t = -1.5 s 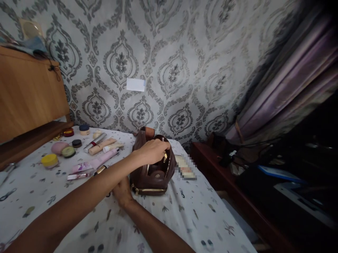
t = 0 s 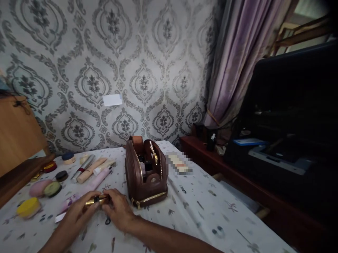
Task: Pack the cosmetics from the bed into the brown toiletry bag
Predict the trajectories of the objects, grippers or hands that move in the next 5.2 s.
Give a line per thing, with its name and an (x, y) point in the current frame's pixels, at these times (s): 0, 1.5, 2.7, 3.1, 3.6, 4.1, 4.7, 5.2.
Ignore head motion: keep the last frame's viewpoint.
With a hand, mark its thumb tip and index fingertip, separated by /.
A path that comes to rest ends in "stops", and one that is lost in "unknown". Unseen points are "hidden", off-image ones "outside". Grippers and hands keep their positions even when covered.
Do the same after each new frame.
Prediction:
left hand: (101, 203)/(103, 196) (89, 194)/(94, 192) (89, 191)/(85, 200) (90, 193)/(89, 198) (89, 192)/(90, 195) (88, 196)/(92, 193) (91, 197)/(92, 192) (91, 199)/(91, 194)
right hand: (103, 208)/(100, 194) (98, 209)/(99, 207) stops

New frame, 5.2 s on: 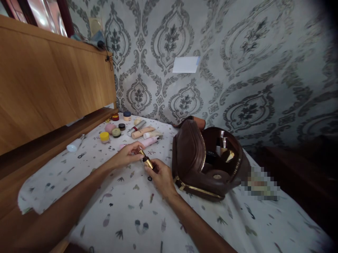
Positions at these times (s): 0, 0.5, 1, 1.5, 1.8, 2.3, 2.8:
black and gold cosmetic bottle: (146, 160) (147, 161) (147, 161) (146, 161) (146, 160) (149, 162) (155, 163)
left hand: (145, 156)/(144, 152) (145, 154)/(143, 152) (145, 153)/(143, 153) (145, 153)/(142, 154) (144, 151)/(144, 153) (151, 155)/(150, 155) (151, 152)/(149, 151)
right hand: (146, 166)/(146, 166) (146, 167)/(145, 166) (145, 166)/(145, 165) (145, 167)/(144, 166) (145, 167)/(144, 166) (144, 169)/(146, 165) (150, 167)/(154, 167)

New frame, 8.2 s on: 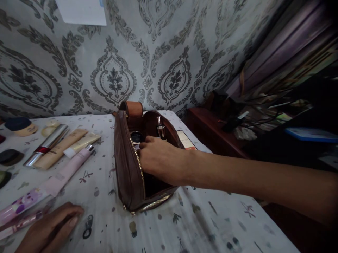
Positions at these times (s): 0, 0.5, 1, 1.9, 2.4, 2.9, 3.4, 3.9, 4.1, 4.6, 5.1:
shiny gold cosmetic tube: hidden hidden outside outside outside hidden hidden hidden outside (43, 224) (58, 229)
right hand: (148, 163)/(148, 169) (151, 157)/(149, 161) unknown

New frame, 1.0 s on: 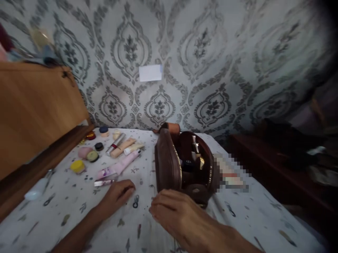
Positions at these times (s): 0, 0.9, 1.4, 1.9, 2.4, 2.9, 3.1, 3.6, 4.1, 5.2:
shiny gold cosmetic tube: (82, 141) (82, 141) (82, 141) hidden hidden hidden (72, 141) (125, 179) (128, 187) (117, 196)
left hand: (134, 187)/(133, 195) (97, 162)/(101, 161) (109, 175)/(109, 178) (82, 146)/(85, 147) (89, 141)/(87, 139) unknown

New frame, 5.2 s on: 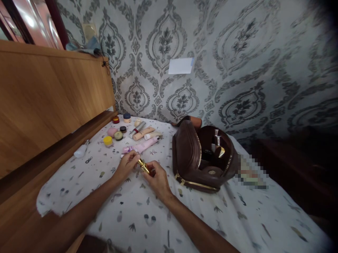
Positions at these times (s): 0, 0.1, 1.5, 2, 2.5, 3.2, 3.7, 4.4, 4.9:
shiny gold cosmetic tube: (143, 166) (143, 165) (144, 166) (144, 166) (144, 165) (143, 164) (143, 164) (142, 161) (156, 165)
left hand: (141, 155)/(138, 160) (140, 154)/(141, 156) (140, 154)/(134, 163) (142, 157)/(139, 162) (141, 158)/(142, 154) (141, 161)/(140, 160) (142, 163)/(143, 158) (143, 158)/(142, 159) (153, 164)/(151, 164)

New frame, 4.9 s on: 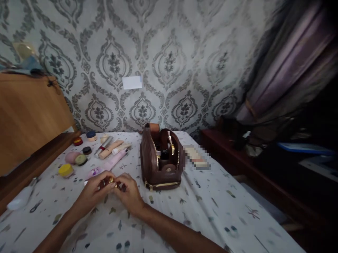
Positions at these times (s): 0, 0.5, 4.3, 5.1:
shiny gold cosmetic tube: (113, 181) (141, 176) hidden hidden
left hand: (115, 181)/(115, 181) (129, 171)/(130, 169) unknown
right hand: (110, 187)/(110, 187) (138, 181)/(136, 174) (160, 134)/(161, 138) (147, 152)/(142, 147)

